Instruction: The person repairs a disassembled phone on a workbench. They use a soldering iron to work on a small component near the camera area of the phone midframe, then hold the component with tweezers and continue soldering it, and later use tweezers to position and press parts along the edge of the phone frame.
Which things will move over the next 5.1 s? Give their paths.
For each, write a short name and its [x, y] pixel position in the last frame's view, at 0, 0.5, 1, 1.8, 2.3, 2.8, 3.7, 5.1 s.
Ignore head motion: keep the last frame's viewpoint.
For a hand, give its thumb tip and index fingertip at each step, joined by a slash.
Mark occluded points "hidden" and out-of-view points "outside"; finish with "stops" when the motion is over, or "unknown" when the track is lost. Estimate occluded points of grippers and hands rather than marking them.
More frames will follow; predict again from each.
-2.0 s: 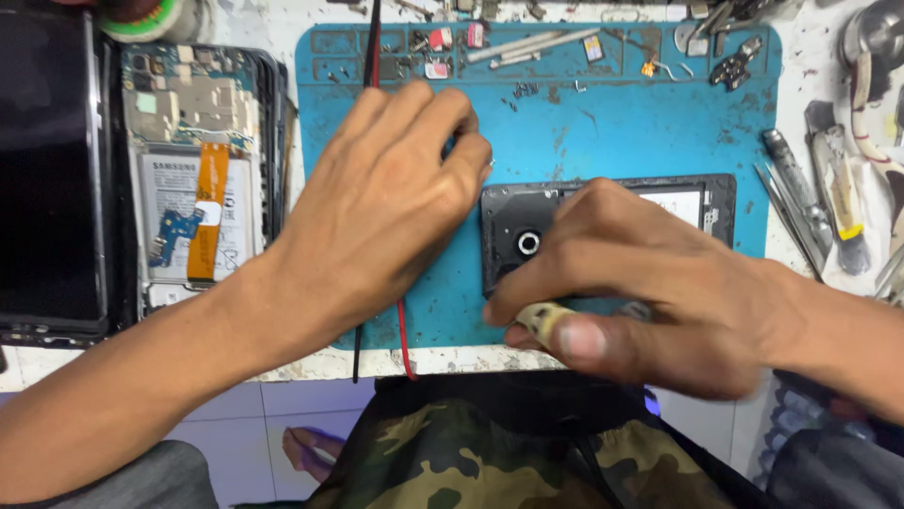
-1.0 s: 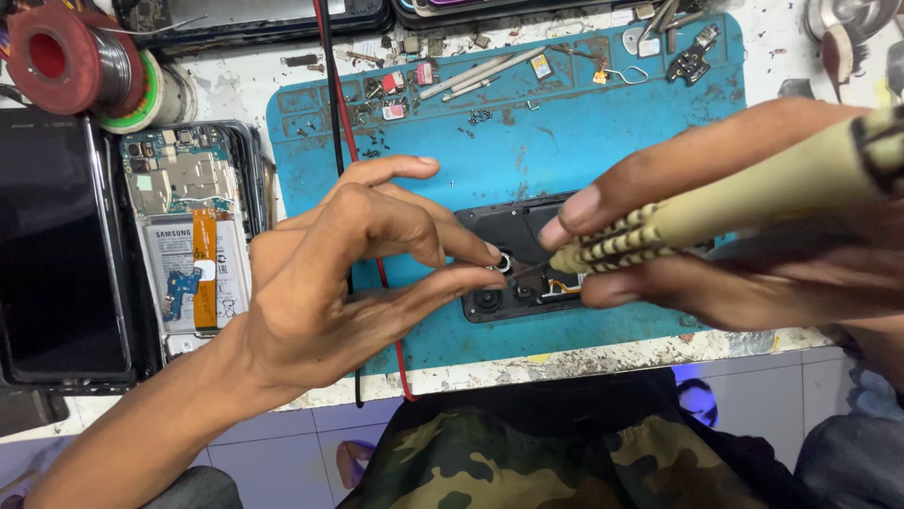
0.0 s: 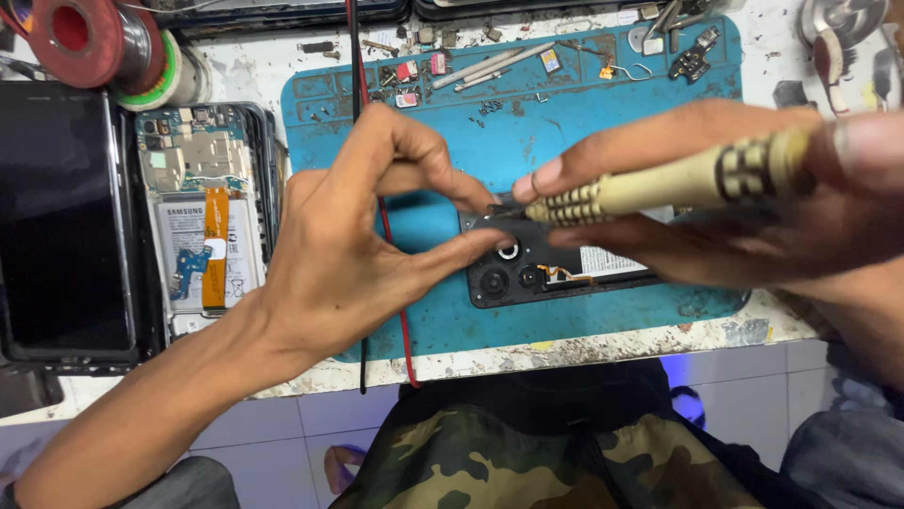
cream-handled screwdriver: [664, 185] [654, 251] [644, 271] [561, 334] [583, 326] [567, 314] [596, 319] [583, 333]
small square metal component: [506, 209] [549, 286] [543, 287] [493, 301] hidden hidden [523, 302] [509, 310]
left hand: [496, 236]/[438, 163] [484, 322]/[505, 207] [485, 313]/[502, 202] [397, 207]/[436, 151] [396, 209]/[414, 183] [394, 208]/[412, 181] [393, 211]/[410, 184] [413, 220]/[428, 192]
right hand: [574, 217]/[568, 151] [626, 291]/[613, 244] [607, 302]/[582, 258] [613, 357]/[558, 283] [636, 366]/[567, 306] [588, 354]/[527, 298] [659, 357]/[605, 304] [627, 353]/[586, 302]

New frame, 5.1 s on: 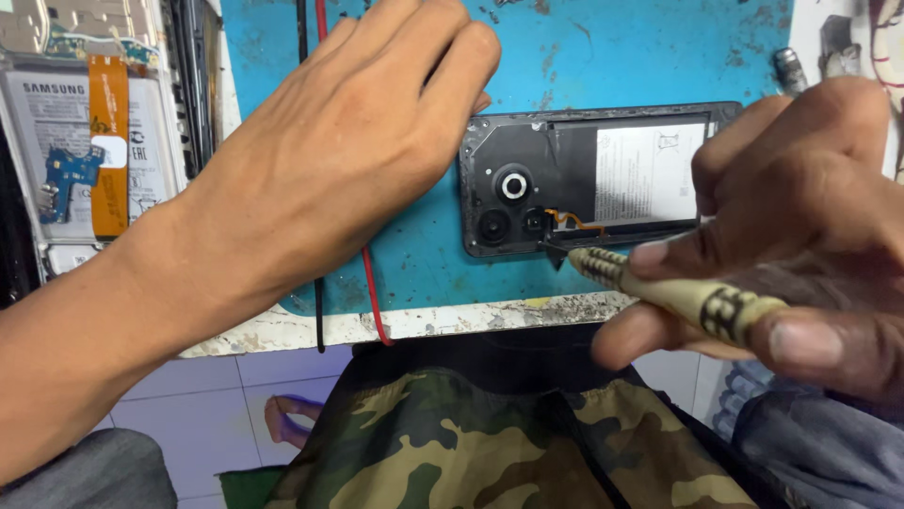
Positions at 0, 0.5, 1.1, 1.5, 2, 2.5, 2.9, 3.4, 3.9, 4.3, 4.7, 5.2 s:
cream-handled screwdriver: [664, 290] [649, 280] [638, 301] [654, 288] [649, 290] [670, 284] [713, 191] [797, 174] [788, 213] [763, 210] [802, 168] [742, 122]
small square metal component: [555, 256] [545, 246] [550, 264] [541, 258] [551, 262] [555, 260] [561, 240] [578, 202] [576, 181] [566, 179] [574, 153] [543, 151]
left hand: [426, 118]/[458, 71] [406, 129]/[449, 89] [466, 166]/[472, 158] [470, 162]/[458, 158] [452, 153]/[471, 139] [456, 158]/[493, 138] [498, 168]/[521, 147] [565, 225]/[562, 175] [548, 192]/[550, 141] [551, 184]/[536, 126] [535, 174]/[527, 116] [499, 250]/[552, 40]
right hand: [753, 320]/[659, 249] [725, 313]/[669, 243] [702, 345]/[658, 271] [705, 330]/[648, 256] [674, 296]/[662, 253] [632, 281]/[623, 238] [661, 230]/[659, 197] [690, 202]/[701, 158] [741, 201]/[654, 154] [781, 220]/[707, 182] [723, 188]/[635, 143] [645, 131]/[663, 99]

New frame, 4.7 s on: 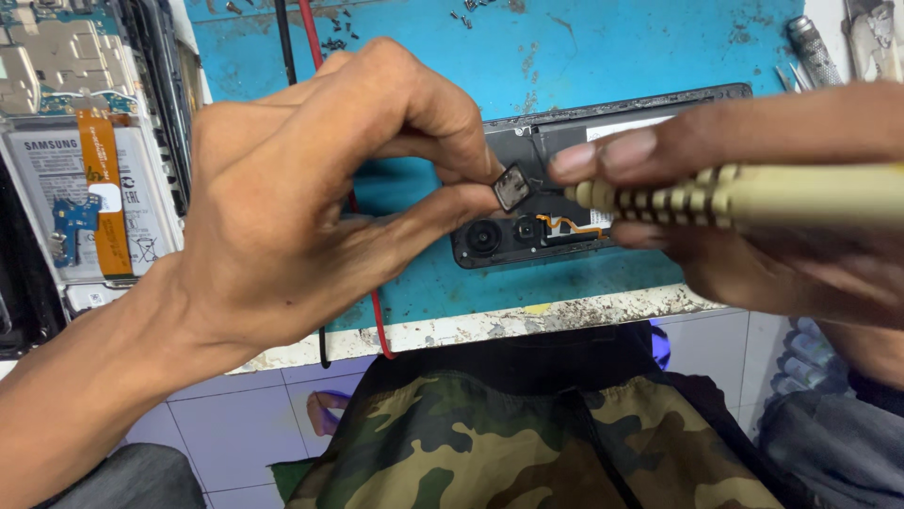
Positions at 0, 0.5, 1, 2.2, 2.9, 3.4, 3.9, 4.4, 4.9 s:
cream-handled screwdriver: [749, 198] [705, 132] [617, 36] [510, 18] [474, 21] [490, 26] [506, 32] outside outside
small square metal component: [513, 187] [501, 173] [453, 117] [453, 129] [435, 115] [485, 78] [533, 41] [581, 4] outside
left hand: [486, 204]/[460, 151] [460, 280]/[472, 74] [427, 256]/[415, 153] [410, 264]/[404, 173] [416, 256]/[382, 121] [418, 245]/[375, 126] [423, 248]/[383, 126] [447, 290]/[441, 153] [459, 265]/[473, 143]
right hand: [663, 223]/[575, 172] [607, 145]/[618, 113] [529, 84]/[550, 62] [525, 112]/[529, 55] [490, 106]/[510, 7] unknown

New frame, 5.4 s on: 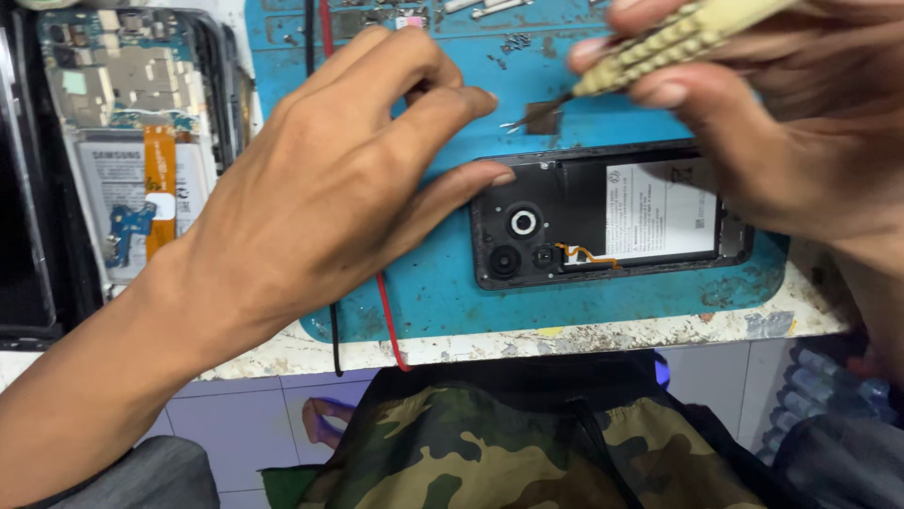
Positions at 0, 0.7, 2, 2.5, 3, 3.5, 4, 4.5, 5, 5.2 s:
cream-handled screwdriver: [678, 40] [612, 32] [780, 96] [752, 171] [731, 203] [639, 143] [599, 178] [530, 137] [556, 98] [545, 77]
small square metal component: [542, 117] [550, 79] [573, 179] [544, 223] [525, 207] [491, 192] [476, 191] [451, 199] hidden hidden
left hand: [491, 188]/[473, 113] [421, 154]/[455, 112] [523, 245]/[498, 199] [534, 254]/[510, 200] [511, 270]/[490, 182] [444, 282]/[473, 118] [444, 274]/[455, 110] [412, 168]/[405, 136] [434, 168]/[414, 134] [451, 289]/[452, 247]
right hand: [662, 74]/[648, 49] [662, 60]/[633, 64] [737, 114]/[712, 63] [699, 210]/[665, 164] [700, 226]/[656, 191] [571, 184]/[568, 132] [550, 195]/[535, 145] [508, 200]/[526, 101] [547, 177]/[558, 71] [566, 170]/[576, 63]

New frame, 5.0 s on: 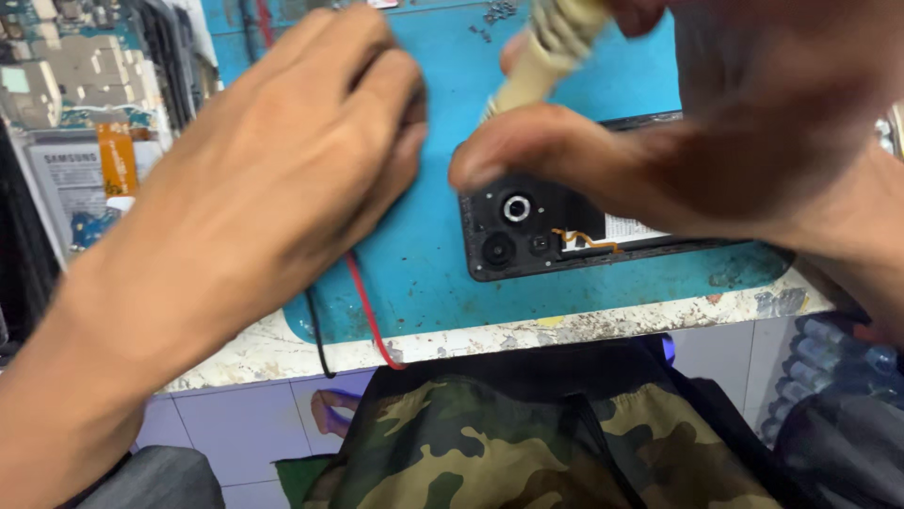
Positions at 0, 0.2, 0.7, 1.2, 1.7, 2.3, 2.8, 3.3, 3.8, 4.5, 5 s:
cream-handled screwdriver: [537, 68] [523, 43] [521, 92] [514, 104] [508, 114] [479, 118] [619, 16] [893, 18] outside [592, 167] [564, 173]
small square metal component: hidden hidden hidden hidden hidden hidden [514, 125] [525, 170] [498, 138] [450, 273] [458, 231]
left hand: [408, 156]/[383, 119] [433, 289]/[432, 243] [487, 325]/[521, 290] [501, 334]/[534, 299] [513, 383]/[538, 338] [364, 212]/[391, 185] [415, 98]/[326, 25] [474, 184]/[360, 92] [462, 142]/[372, 75] [446, 317]/[472, 114] [432, 298]/[445, 143]
right hand: [532, 160]/[536, 34] [553, 152]/[558, 23] [563, 127]/[517, 16] [500, 191]/[478, 104] [537, 198]/[528, 87] [526, 217]/[519, 96] [605, 148]/[608, 63] [796, 100]/[766, 106] [638, 67]/[649, 27] unknown

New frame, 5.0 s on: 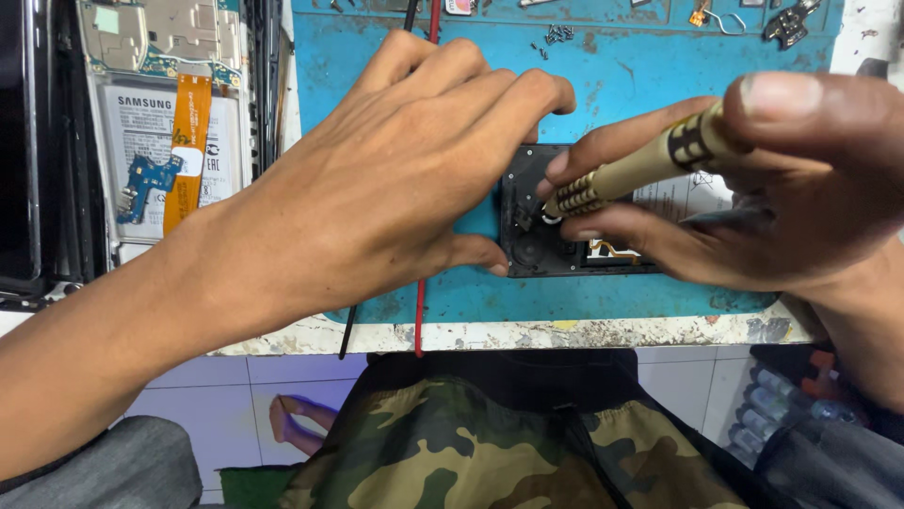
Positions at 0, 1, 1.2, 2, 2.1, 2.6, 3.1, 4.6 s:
cream-handled screwdriver: [636, 170] [606, 232] [636, 218] [668, 258] [646, 261] [627, 225] [722, 237] [716, 336]
small square metal component: [527, 213] hidden hidden hidden hidden hidden [606, 271] [615, 282]
left hand: [500, 270]/[560, 122] [588, 265]/[615, 149] [534, 276]/[620, 86] [529, 271]/[630, 106] [527, 277]/[630, 105] [532, 306]/[608, 168] [526, 300]/[590, 224] [527, 332]/[551, 279]
right hand: [611, 221]/[614, 160] [611, 290]/[654, 218] [619, 278]/[671, 195] [599, 277]/[648, 238] [604, 305]/[641, 234] [593, 249]/[634, 158] [703, 284]/[669, 238] [813, 411]/[707, 335]

